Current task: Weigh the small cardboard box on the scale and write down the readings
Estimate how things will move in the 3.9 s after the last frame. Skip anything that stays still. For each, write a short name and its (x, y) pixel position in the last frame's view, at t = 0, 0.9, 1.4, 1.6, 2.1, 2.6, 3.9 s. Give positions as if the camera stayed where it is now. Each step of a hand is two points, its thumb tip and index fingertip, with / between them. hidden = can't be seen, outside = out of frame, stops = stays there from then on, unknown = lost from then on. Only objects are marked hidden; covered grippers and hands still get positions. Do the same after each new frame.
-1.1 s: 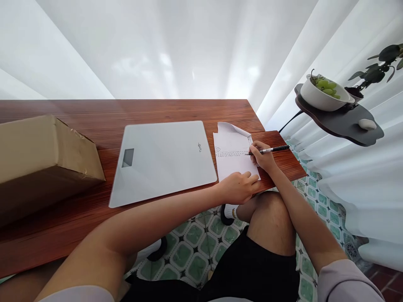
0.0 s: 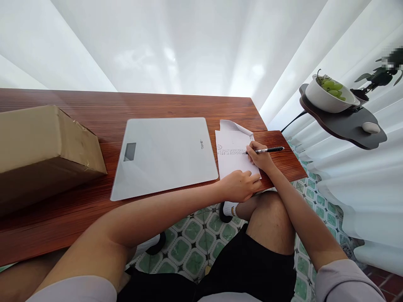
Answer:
black pen: (265, 150) (265, 150) (269, 148) (274, 148) (244, 139) (241, 139) (240, 141)
left hand: (253, 190)/(253, 187) (253, 190)/(252, 188) (254, 190)/(253, 187) (254, 190)/(254, 187) (254, 190)/(255, 186) (254, 190)/(254, 187) (140, 176)/(161, 165)
right hand: (246, 146)/(252, 154) (246, 146)/(253, 153) (250, 143)/(254, 151) (256, 137)/(258, 142) (252, 142)/(252, 137) (250, 140)/(249, 136) (237, 140)/(238, 148)

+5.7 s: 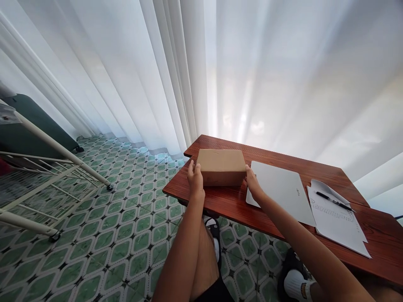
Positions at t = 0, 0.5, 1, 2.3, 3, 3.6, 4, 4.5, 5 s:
small brown cardboard box: (221, 165) (221, 166) (221, 165) (257, 157) (293, 168) (299, 175) (295, 178) stops
left hand: (197, 164)/(193, 160) (200, 165)/(196, 160) (200, 164)/(196, 158) (230, 164)/(229, 153) (263, 176)/(265, 163) (268, 180)/(271, 170) (263, 180)/(263, 169) stops

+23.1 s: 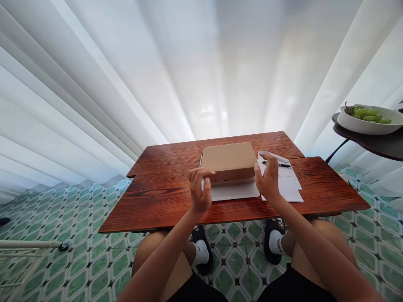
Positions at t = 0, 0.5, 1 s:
left hand: (206, 177)/(213, 176) (201, 169)/(195, 160) (206, 168)/(202, 162)

